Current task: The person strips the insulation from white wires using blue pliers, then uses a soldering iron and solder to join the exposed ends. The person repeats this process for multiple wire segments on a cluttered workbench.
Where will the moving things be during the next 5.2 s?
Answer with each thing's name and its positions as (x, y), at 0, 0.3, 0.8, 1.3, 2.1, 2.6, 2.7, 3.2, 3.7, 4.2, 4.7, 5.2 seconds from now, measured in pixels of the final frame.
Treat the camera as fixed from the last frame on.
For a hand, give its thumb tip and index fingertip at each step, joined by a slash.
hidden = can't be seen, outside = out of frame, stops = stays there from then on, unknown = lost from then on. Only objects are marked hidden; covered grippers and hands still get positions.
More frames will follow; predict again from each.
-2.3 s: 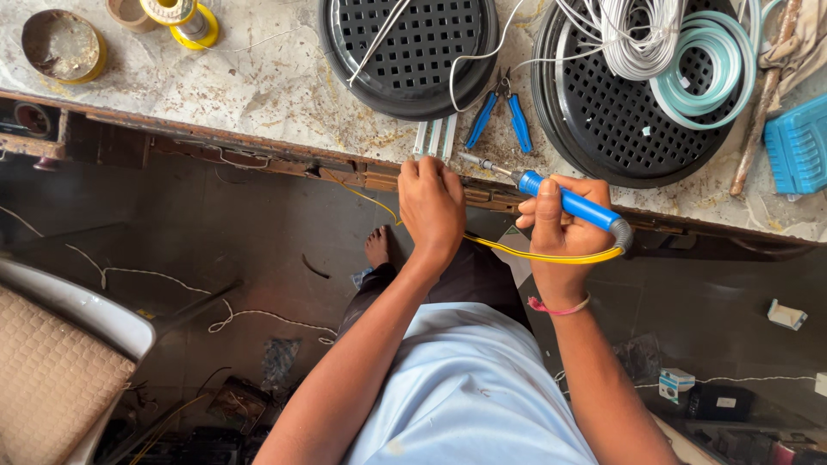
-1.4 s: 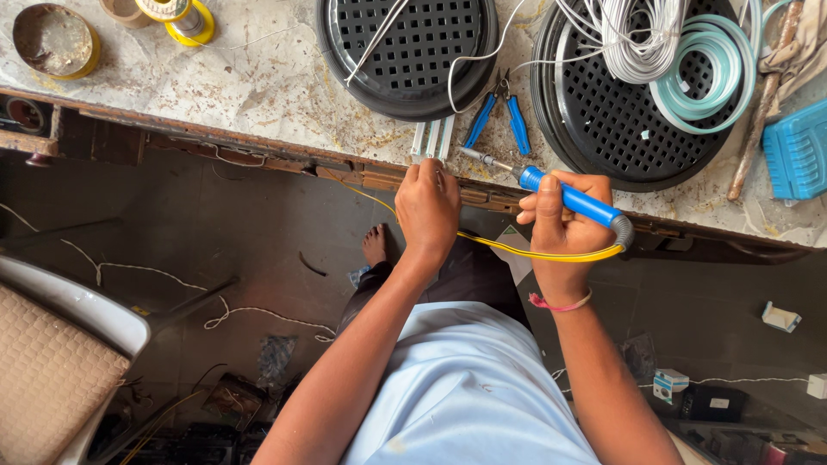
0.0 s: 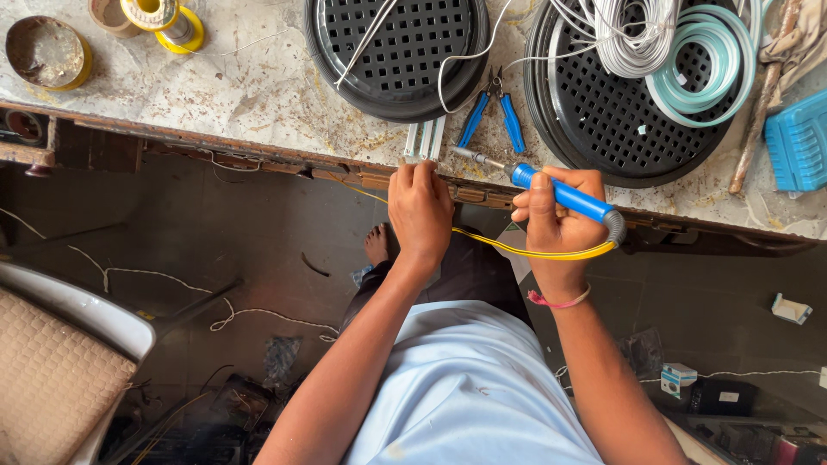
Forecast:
blue soldering iron: (545, 189) (535, 192) (525, 189) (521, 184) (542, 186) (555, 187) (557, 186) (565, 184) (570, 187) (580, 188) (293, 207) (224, 205)
left hand: (434, 176)/(432, 167) (433, 176)/(431, 165) (433, 180)/(433, 164) (434, 184)/(434, 166) (435, 184)/(436, 166) (435, 186)/(436, 166) (435, 186)/(436, 165) (433, 179)/(432, 167) (432, 176)/(426, 169) (423, 180)/(411, 176) (319, 244)/(328, 239) (276, 243)/(254, 246)
right hand: (538, 177)/(545, 178) (527, 184)/(536, 181) (515, 183)/(525, 180) (511, 178)/(521, 177) (536, 180)/(546, 179) (547, 182)/(554, 181) (548, 182)/(556, 181) (554, 182)/(560, 182) (561, 183)/(566, 183) (577, 183)/(579, 177) (353, 175)/(333, 164) (250, 186)/(256, 182)

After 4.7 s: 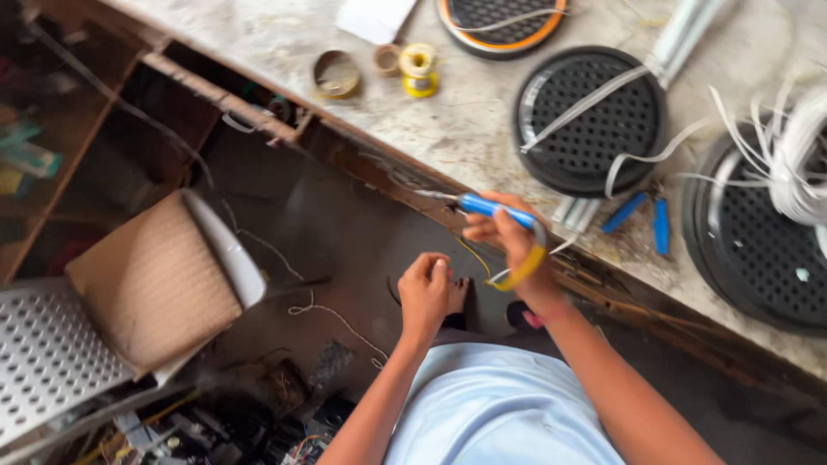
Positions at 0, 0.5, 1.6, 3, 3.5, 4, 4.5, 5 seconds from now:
blue soldering iron: (488, 208) (408, 197) hidden (405, 199) stops
slim silver lighter: hidden hidden outside (580, 315) (580, 267) (577, 259) stops
left hand: (441, 257)/(447, 257) (413, 243)/(395, 240) (496, 220)/(485, 216) (577, 269)/(573, 265) (560, 231)/(584, 219) (565, 226)/(581, 221) stops
right hand: (501, 208)/(484, 196) (397, 196)/(399, 195) outside (587, 276)/(603, 255) (573, 265)/(589, 248) (569, 266)/(581, 250) stops

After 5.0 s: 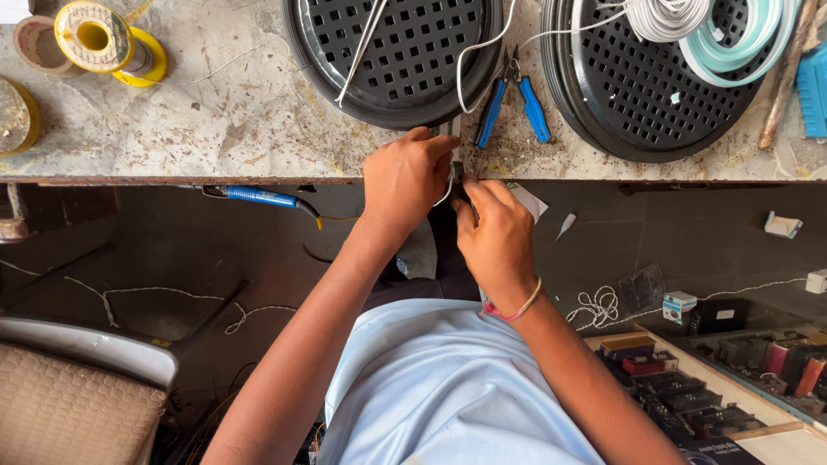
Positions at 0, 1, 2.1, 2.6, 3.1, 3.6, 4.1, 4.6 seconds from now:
slim silver lighter: (463, 192) (462, 192) (461, 195) (553, 244) (763, 177) outside (825, 104) (825, 104)
white two-strand wire piece: (364, 41) (364, 41) (364, 41) (364, 41) (364, 41) (364, 41) outside (560, 40)
short white wire piece: (447, 194) (447, 195) (448, 194) (454, 191) (453, 184) (459, 196) (467, 210) (467, 210)
left hand: (441, 155)/(454, 141) (443, 154)/(455, 144) (445, 151)/(455, 141) (431, 156)/(437, 142) (469, 208)/(470, 214) (505, 175)/(490, 162) (406, 28)/(397, 30) (515, 86)/(508, 95)
right hand: (460, 203)/(463, 183) (461, 204)/(463, 186) (462, 205)/(463, 185) (545, 213)/(558, 189) (776, 164)/(811, 131) (813, 93)/outside (759, 45)/(771, 18) (665, 14)/outside

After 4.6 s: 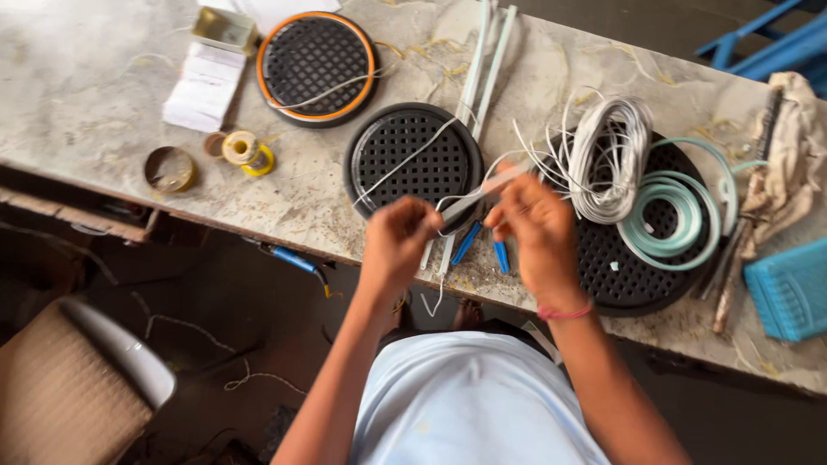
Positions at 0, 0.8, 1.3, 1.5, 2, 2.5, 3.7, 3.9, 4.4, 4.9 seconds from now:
white two-strand wire piece: (476, 195) (480, 326) (563, 346) (606, 334) (622, 326) (624, 330) (586, 349) (601, 327) (630, 337) (657, 354)
left hand: (440, 215)/(439, 220) (497, 286)/(504, 272) (513, 278)/(518, 272) (525, 282)/(530, 277) (529, 286)/(533, 276) (526, 284)/(530, 280) (525, 279)/(521, 271) (530, 278)/(526, 267) (534, 285)/(542, 269) (545, 283)/(546, 268)
right hand: (507, 190)/(498, 171) (489, 280)/(516, 276) (519, 291)/(531, 277) (532, 290)/(537, 280) (529, 290)/(539, 265) (540, 295)/(545, 286) (535, 289)/(543, 277) (537, 287)/(547, 273) (547, 290)/(560, 277) (560, 290)/(576, 283)

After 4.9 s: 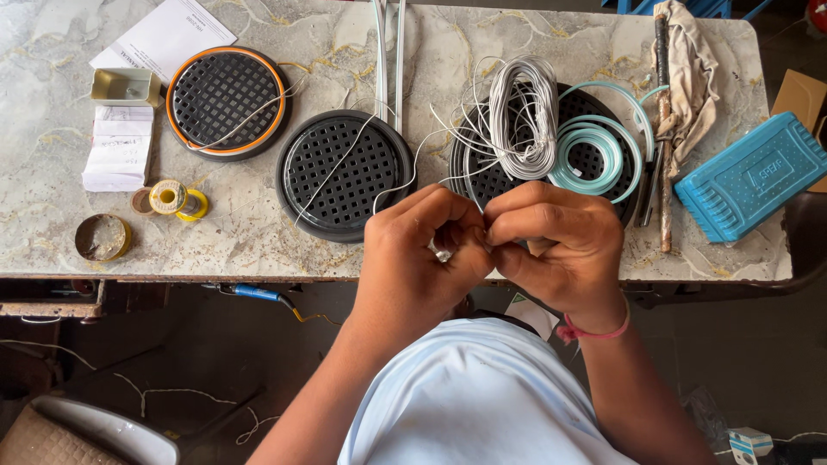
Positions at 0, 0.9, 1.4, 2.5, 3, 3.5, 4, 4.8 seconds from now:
blue-handled pliers: (431, 234) (431, 234) (431, 234) (431, 234) (431, 234) (431, 234) (422, 223) (408, 284)
white two-strand wire piece: (487, 242) (501, 238) (496, 244) (477, 248) (459, 236) (418, 221) (377, 282) (339, 297)
left hand: (475, 240)/(469, 226) (501, 253)/(482, 237) (495, 231)/(496, 238) (474, 258)/(459, 248) (415, 251)/(406, 246) (384, 227)/(391, 210) (379, 230)/(387, 234) (343, 268)/(355, 270)
right hand: (489, 242)/(499, 231) (489, 242)/(517, 225) (499, 233)/(515, 225) (462, 251)/(488, 238) (503, 217)/(511, 216) (465, 210)/(461, 212) (414, 227)/(445, 217) (391, 301)/(399, 264)

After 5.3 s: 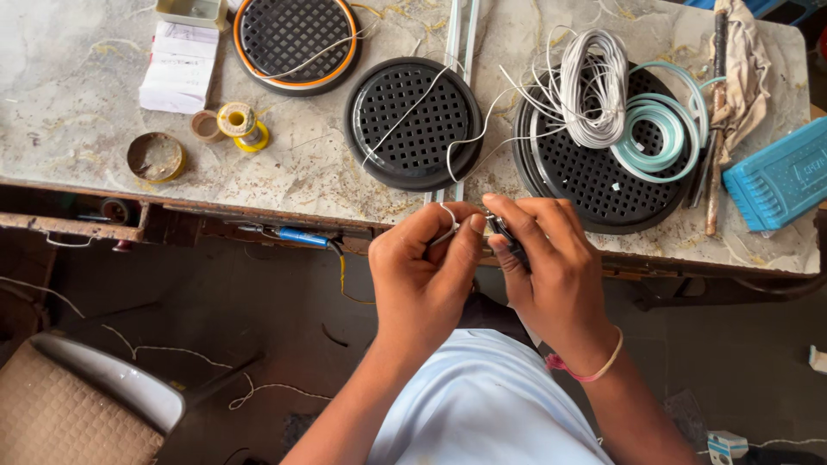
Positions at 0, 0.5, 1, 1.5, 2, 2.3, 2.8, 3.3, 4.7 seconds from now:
blue-handled pliers: (505, 235) (537, 232) (571, 199) (547, 208) (530, 209) (528, 204) (531, 203) (552, 212) (583, 168)
white two-strand wire piece: (452, 227) (474, 223) (463, 203) (452, 206) (471, 201) (419, 230) (401, 227) (502, 219) (571, 173)
left hand: (477, 219)/(470, 236) (498, 216)/(495, 224) (477, 209)/(479, 219) (480, 212)/(475, 215) (466, 210)/(470, 199) (474, 220)/(474, 209) (464, 228)/(473, 224) (492, 235)/(495, 227) (570, 171)/(571, 167)
right hand: (489, 236)/(492, 193) (514, 223)/(529, 200) (550, 218)/(548, 176) (515, 217)/(516, 157) (511, 215)/(499, 146) (531, 214)/(494, 145) (551, 203)/(494, 157) (513, 219)/(552, 141) (622, 165)/(642, 156)

